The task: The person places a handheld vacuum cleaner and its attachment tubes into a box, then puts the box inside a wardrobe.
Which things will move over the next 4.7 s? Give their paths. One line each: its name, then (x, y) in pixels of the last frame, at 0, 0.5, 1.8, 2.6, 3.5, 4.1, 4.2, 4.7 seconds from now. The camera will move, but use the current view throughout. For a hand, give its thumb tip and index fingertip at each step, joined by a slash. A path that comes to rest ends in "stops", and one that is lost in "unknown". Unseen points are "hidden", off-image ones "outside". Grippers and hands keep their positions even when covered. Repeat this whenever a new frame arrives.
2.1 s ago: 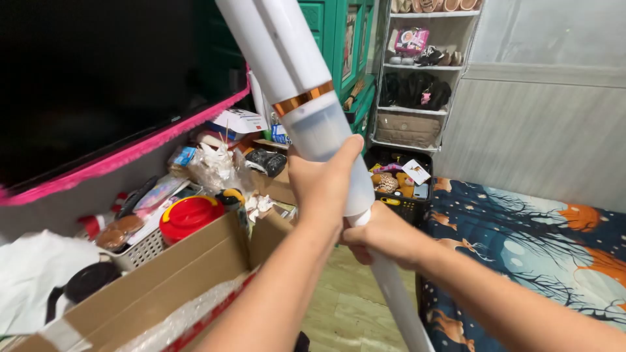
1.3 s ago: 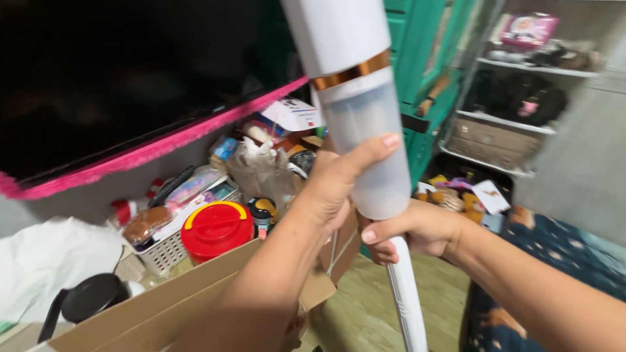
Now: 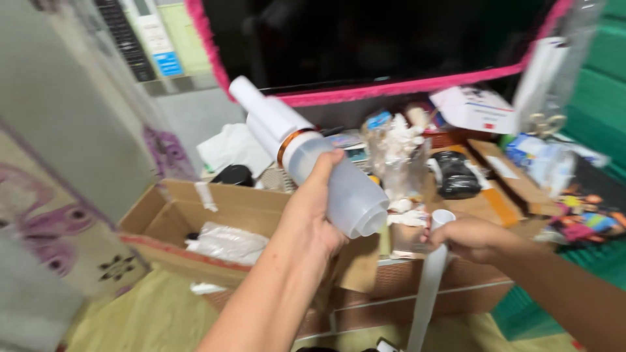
white and copper handheld vacuum cleaner: (295, 145) (229, 177) (280, 154) (315, 174) (339, 179) (395, 133) (390, 129) (265, 103)
long white vacuum extension tube: (424, 305) (391, 312) (388, 325) hidden hidden hidden hidden hidden
clear bubble wrap bag: (230, 242) (230, 242) (230, 242) (230, 242) (230, 242) (268, 257) (258, 239) (83, 226)
left hand: (339, 153)/(347, 167) (265, 194)/(276, 201) (291, 205)/(297, 200) (291, 242)/(299, 221) (247, 197)/(257, 181) (243, 231)/(245, 234) (231, 211)/(231, 211) outside
right hand: (428, 245)/(424, 227) (403, 263)/(399, 252) (391, 208)/(394, 205) (413, 189)/(429, 158) (422, 144)/(425, 130) (480, 140)/(477, 134) (480, 140)/(476, 136) (343, 103)/(340, 91)

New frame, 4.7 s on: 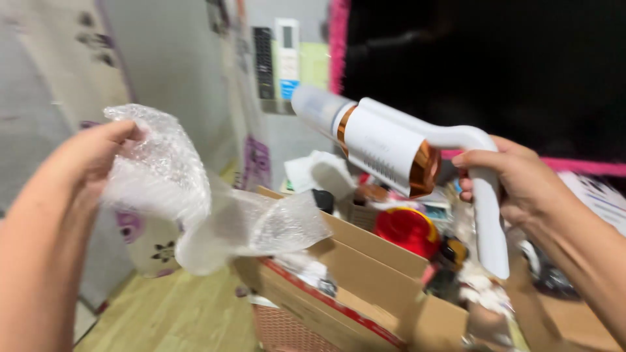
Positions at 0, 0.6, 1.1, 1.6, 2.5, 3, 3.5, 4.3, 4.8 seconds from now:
white and copper handheld vacuum cleaner: (379, 143) (286, 133) (277, 140) (308, 119) (321, 122) (300, 129) (332, 170) (307, 141) (284, 157)
clear bubble wrap bag: (201, 205) (186, 217) (186, 195) (213, 197) (258, 219) (302, 217) (219, 197) (266, 230) (248, 243)
left hand: (142, 132)/(150, 133) (185, 130)/(218, 130) (161, 103)/(203, 102) (229, 115)/(258, 123) (97, 132)/(98, 106) (302, 177)/(294, 148) (178, 132)/(178, 140) (305, 145)/(291, 170) (271, 166)/(270, 175)
right hand: (460, 163)/(457, 151) (291, 142)/(287, 128) (293, 160)/(280, 140) (323, 152)/(311, 121) (336, 152)/(341, 130) (323, 151)/(318, 135) (345, 177)/(346, 168) (313, 160)/(318, 144) (284, 176)/(291, 159)

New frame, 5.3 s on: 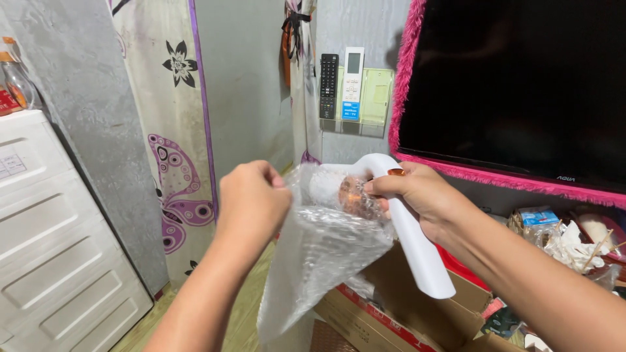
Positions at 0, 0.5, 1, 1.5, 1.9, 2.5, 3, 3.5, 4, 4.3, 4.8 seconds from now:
white and copper handheld vacuum cleaner: (342, 188) (351, 181) (374, 164) (387, 189) (410, 207) (390, 204) (387, 198) (390, 221) (390, 216) (401, 215) (416, 207)
clear bubble wrap bag: (318, 244) (279, 231) (248, 257) (273, 268) (285, 262) (269, 265) (288, 242) (276, 231) (300, 224) (299, 216) (300, 202)
left hand: (279, 191)/(276, 192) (235, 187)/(234, 186) (237, 199)/(236, 199) (262, 201)/(265, 202) (295, 189)/(290, 187) (316, 198)/(304, 199) (314, 192)/(302, 197) (357, 171)/(346, 176) (314, 175)/(331, 139) (321, 164)/(308, 167) (404, 160)/(398, 160)
right hand: (369, 190)/(366, 179) (418, 170)/(418, 166) (514, 135)/(488, 134) (533, 163)/(512, 160) (535, 179)/(517, 178) (503, 174)/(484, 177) (494, 176)/(476, 175) (488, 195)/(466, 189) (505, 192)/(487, 190) (508, 205)/(485, 183) (480, 199)/(465, 169)

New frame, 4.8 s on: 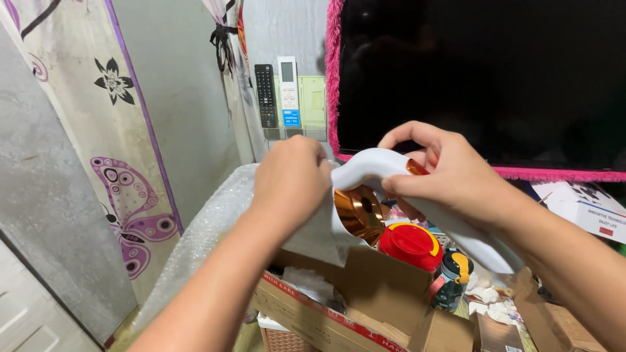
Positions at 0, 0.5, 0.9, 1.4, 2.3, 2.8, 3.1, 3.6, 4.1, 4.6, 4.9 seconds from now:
white and copper handheld vacuum cleaner: (337, 203) (318, 188) (344, 217) (313, 196) (337, 196) (342, 204) (326, 199) (333, 193) (336, 199) (328, 189) (269, 175)
clear bubble wrap bag: (230, 215) (249, 178) (234, 234) (270, 183) (322, 204) (332, 210) (325, 205) (354, 209) (367, 208) (361, 204) (308, 187)
left hand: (325, 161)/(321, 162) (299, 190)/(289, 164) (344, 169)/(347, 170) (361, 238)/(320, 210) (366, 269)/(362, 235) (389, 274)/(384, 265) (418, 255)/(407, 244) (290, 217)/(294, 249) (316, 187)/(345, 192) (320, 170)/(347, 169) (271, 163)/(294, 161)
right hand: (386, 189)/(375, 164) (396, 170)/(389, 151) (370, 215)/(362, 172) (382, 179)/(373, 172) (398, 186)/(398, 187) (389, 176)/(384, 181) (368, 163)/(368, 154) (392, 160)/(387, 138) (403, 181)/(392, 160) (387, 211)/(388, 166) (448, 183)/(436, 204)

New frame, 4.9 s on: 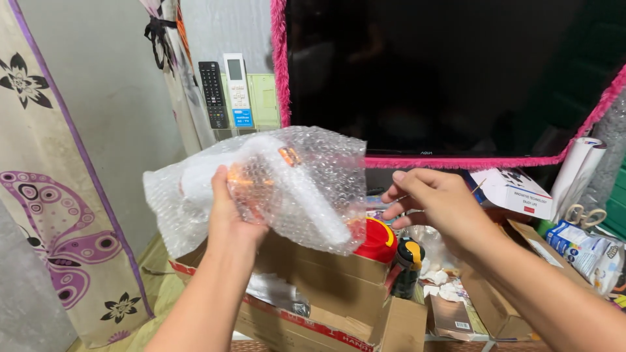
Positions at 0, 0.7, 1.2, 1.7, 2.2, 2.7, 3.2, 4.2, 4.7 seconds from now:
white and copper handheld vacuum cleaner: (220, 178) (221, 179) (210, 175) (200, 181) (212, 160) (216, 142) (289, 134) (332, 195) (273, 234)
clear bubble wrap bag: (264, 188) (265, 194) (267, 186) (256, 188) (274, 177) (267, 178) (288, 162) (358, 209) (299, 238)
long cardboard box with red stripe: (298, 288) (298, 288) (298, 288) (298, 288) (298, 288) (298, 288) (298, 288) (295, 291) (302, 310)
left hand: (222, 165)/(248, 162) (217, 165)/(243, 164) (209, 165)/(238, 159) (202, 168)/(226, 164) (222, 155)/(243, 152) (244, 151)/(238, 144) (325, 191)/(272, 150) (255, 269)/(244, 259) (239, 288)/(243, 291)
right hand: (399, 175)/(390, 196) (348, 199)/(338, 195) (350, 225)/(340, 218) (353, 231)/(341, 229) (335, 234)/(337, 228) (406, 218)/(404, 218) (336, 211)/(319, 188) (398, 190)/(394, 167) (325, 219)/(318, 196)

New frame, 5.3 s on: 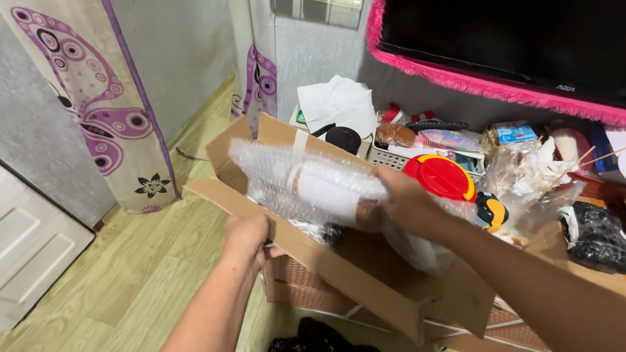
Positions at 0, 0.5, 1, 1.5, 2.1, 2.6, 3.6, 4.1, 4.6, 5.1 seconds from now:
long white vacuum extension tube: hidden hidden hidden hidden hidden outside outside (590, 306) (556, 237) (609, 238)
clear bubble wrap bag: (342, 198) (339, 208) (381, 217) stops
long cardboard box with red stripe: (328, 240) (334, 239) (334, 233) (362, 236) (363, 226) (364, 230) (337, 216) stops
left hand: (269, 224)/(274, 211) (278, 216)/(281, 207) (277, 194)/(242, 183) (434, 255)/(436, 210) (476, 256)/(462, 216) (496, 259)/(469, 201) outside outside/(583, 136) (493, 70)/(470, 106) (605, 216)/outside
right hand: (382, 201)/(374, 177) (371, 211)/(365, 186) (464, 204)/(468, 193) outside outside (508, 339)/(506, 330) outside (609, 343)/(618, 288) (540, 290)/(535, 266) (605, 276)/(599, 250)

